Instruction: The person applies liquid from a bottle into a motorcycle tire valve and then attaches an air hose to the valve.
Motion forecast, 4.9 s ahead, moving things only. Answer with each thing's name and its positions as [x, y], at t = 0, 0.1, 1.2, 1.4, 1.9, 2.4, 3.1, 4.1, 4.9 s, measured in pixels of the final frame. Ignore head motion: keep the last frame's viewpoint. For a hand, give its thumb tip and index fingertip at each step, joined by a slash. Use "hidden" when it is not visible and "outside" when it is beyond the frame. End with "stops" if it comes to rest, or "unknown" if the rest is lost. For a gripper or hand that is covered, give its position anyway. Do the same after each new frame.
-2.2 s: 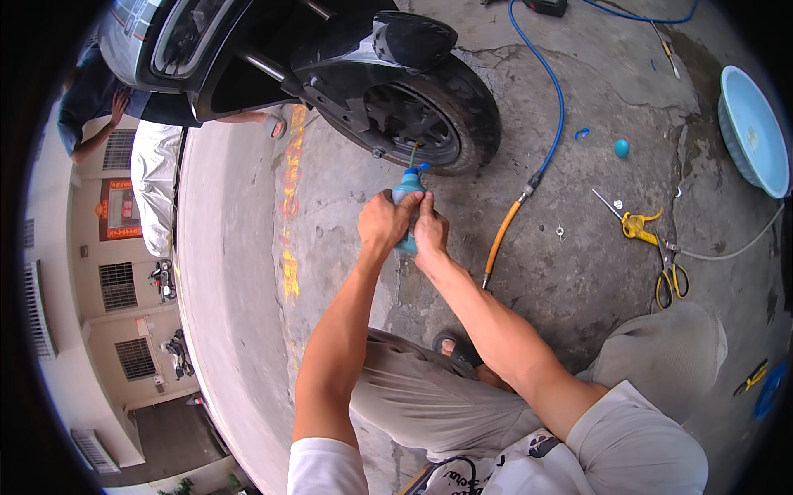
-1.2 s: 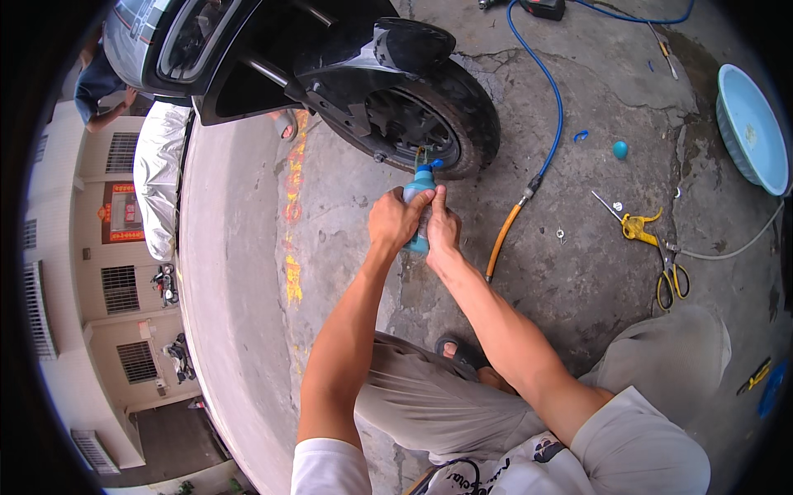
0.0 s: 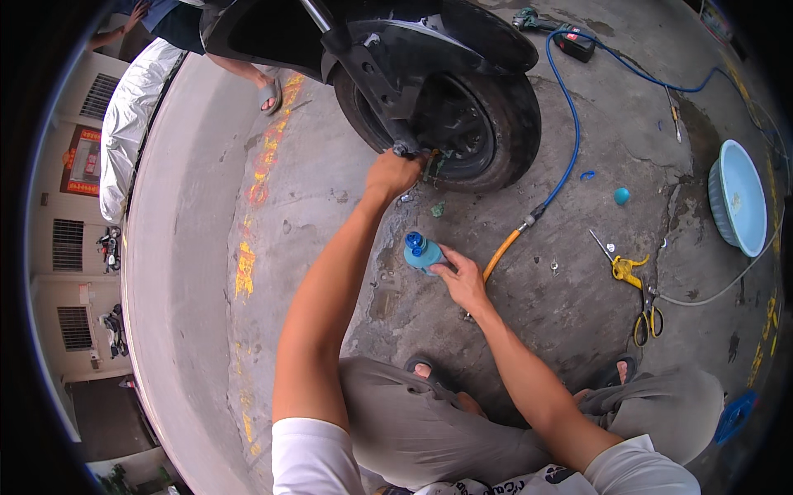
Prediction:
blue sealant bottle: [424, 254] [422, 263] [428, 272] [383, 323] [287, 299] [301, 294] stops
yellow air blow gun: [624, 269] [624, 269] [624, 269] [624, 269] [624, 269] [624, 269] [621, 243] [507, 193] [614, 201]
left hand: [419, 151]/[407, 158] [425, 150]/[413, 157] [403, 274]/[399, 273] [360, 313]/[360, 310] [285, 302]/[279, 298] [352, 277]/[351, 268] [464, 265]/[466, 256] [502, 268]/[504, 258] [495, 257]/[497, 250]
right hand: [434, 261]/[438, 242] [435, 269]/[439, 250] [437, 272]/[440, 260] [394, 317]/[391, 306] [575, 259]/[582, 254] [652, 339]/[658, 323] [637, 259]/[635, 239] [528, 205]/[500, 170] [615, 227]/[601, 192]

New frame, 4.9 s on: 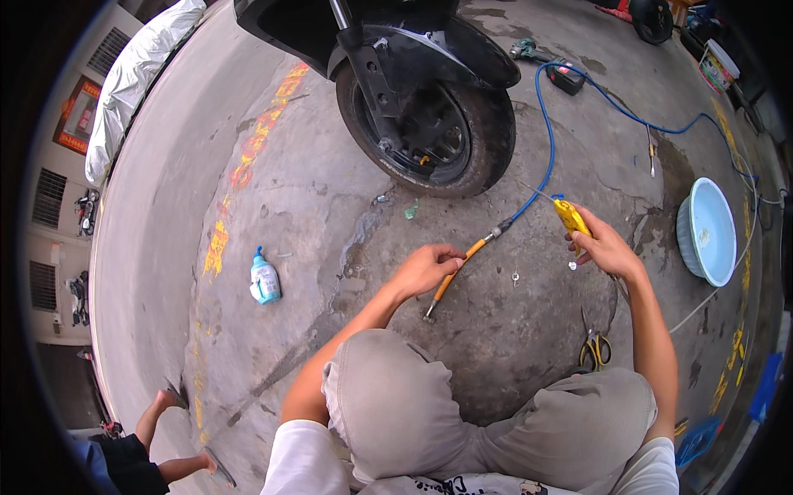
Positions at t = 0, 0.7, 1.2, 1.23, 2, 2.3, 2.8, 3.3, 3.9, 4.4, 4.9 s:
yellow air blow gun: [570, 217] [585, 299] [611, 312] stops
left hand: [454, 261]/[456, 256] [431, 268]/[431, 267] [450, 253]/[450, 248] [451, 243]/[452, 236] [484, 162]/[507, 157] [499, 158]/[510, 158] [477, 236]/[478, 240] [488, 288]/[489, 285] [457, 206]/[462, 210] [434, 152]/[438, 160] [437, 143]/[440, 155]
right hand: [569, 241]/[559, 210] [591, 319]/[586, 282] [613, 321]/[622, 298] [612, 319]/[622, 297] [525, 297]/[526, 288] [527, 300]/[527, 292] [536, 300]/[536, 292] [515, 288]/[518, 283] [514, 283]/[513, 281] [518, 304]/[517, 302] [516, 306]/[516, 305]

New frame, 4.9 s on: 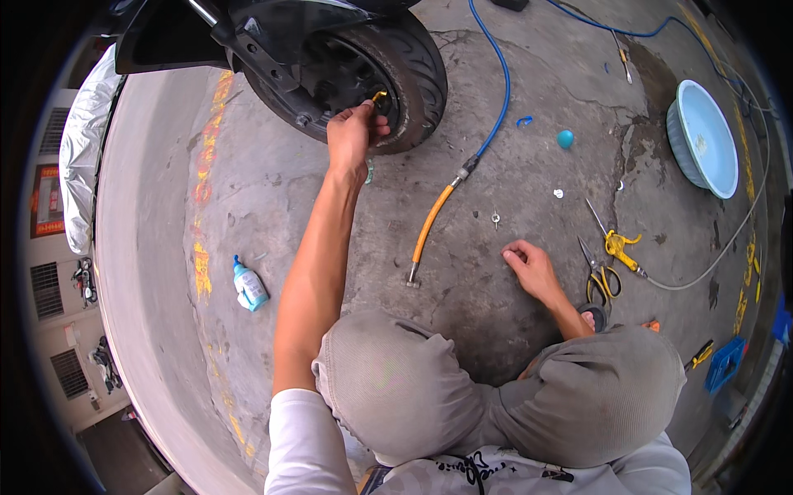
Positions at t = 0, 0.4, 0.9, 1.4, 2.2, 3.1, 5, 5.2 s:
small metal valve core tool: [496, 219] [492, 217] [486, 225] [372, 114] [367, 112] stops
left hand: [368, 95]/[375, 106] [443, 175]/[439, 186] [484, 220]/[487, 211] [366, 115]/[363, 112] [361, 110]/[357, 109] [364, 115]/[361, 108] stops
right hand: [506, 249]/[506, 247] [495, 220]/[504, 216] [490, 221]/[489, 227] [501, 240]/[502, 255] [508, 242]/[508, 254] [402, 186]/[411, 181] [420, 173]/[422, 181] [423, 174]/[424, 181]

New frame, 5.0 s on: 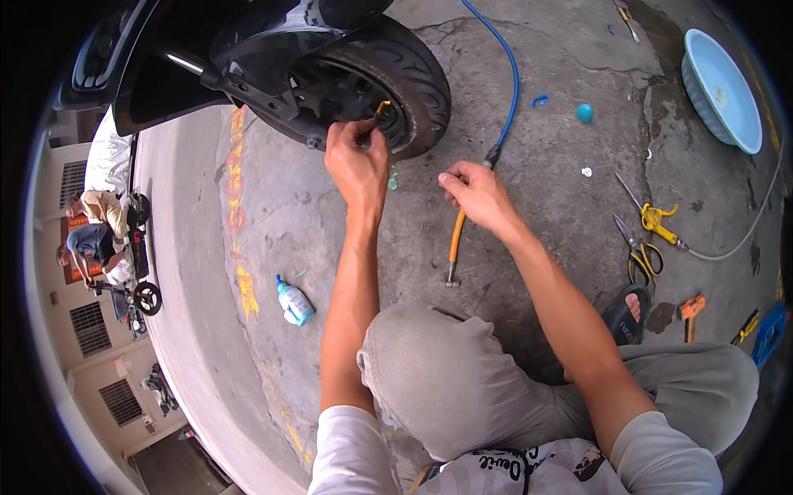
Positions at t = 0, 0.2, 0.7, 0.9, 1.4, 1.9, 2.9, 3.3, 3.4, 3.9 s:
left hand: [374, 126]/[371, 120] [374, 127]/[370, 121] [374, 126]/[370, 121] [374, 127]/[371, 122] [378, 124]/[376, 117] [363, 115]/[356, 114] [368, 115]/[374, 123] [376, 117]/[379, 129] stops
right hand: [442, 174]/[447, 181] [446, 174]/[449, 180] [446, 176]/[450, 183] [447, 177]/[451, 183] [407, 151]/[398, 156] [367, 124]/[361, 128] [378, 130]/[370, 135] stops

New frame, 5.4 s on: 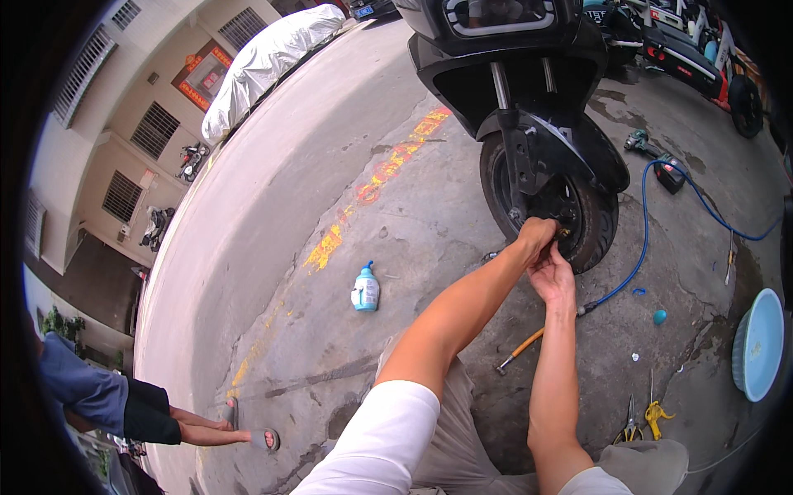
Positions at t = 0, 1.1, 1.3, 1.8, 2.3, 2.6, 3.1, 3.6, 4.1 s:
small metal valve core tool: hidden [565, 228] [567, 228] [559, 231] [553, 234] [549, 235] [547, 236] hidden hidden
left hand: [556, 222]/[555, 232] [560, 228]/[552, 228] [560, 216]/[547, 224] [548, 220]/[539, 227] [550, 221]/[544, 229] [542, 224]/[521, 230] [542, 236]/[542, 243] stops
right hand: [554, 238]/[543, 236] [565, 239]/[556, 234] [564, 231]/[557, 227] [548, 232]/[540, 221] [558, 231]/[544, 220] [554, 231]/[544, 224] [549, 232]/[543, 237] stops

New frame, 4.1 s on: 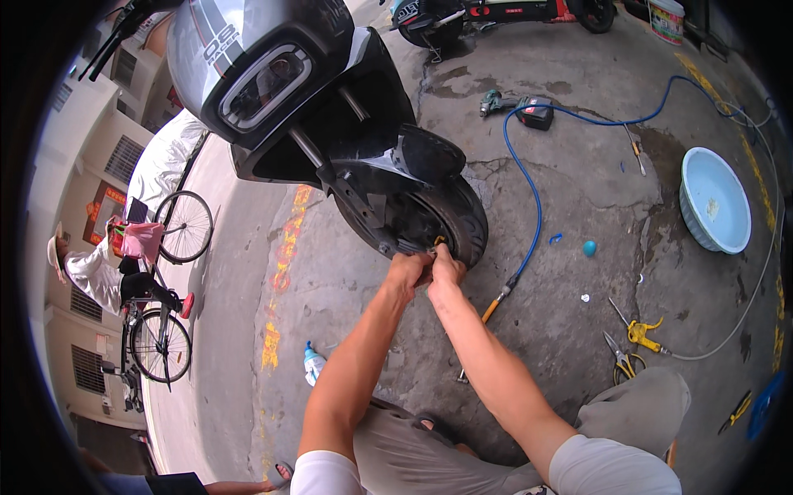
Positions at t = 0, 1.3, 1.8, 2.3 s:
blue air hose with orange inflator end: [506, 291] [506, 291] [506, 291] [522, 294]
small metal valve core tool: hidden [446, 272] [534, 289] [604, 302]
left hand: [433, 250]/[433, 255] [445, 274]/[443, 279] [486, 306]/[472, 299] [467, 323]/[468, 319]
right hand: [439, 238]/[435, 248] [449, 256]/[435, 258] [588, 287]/[594, 289] [509, 274]/[508, 274]

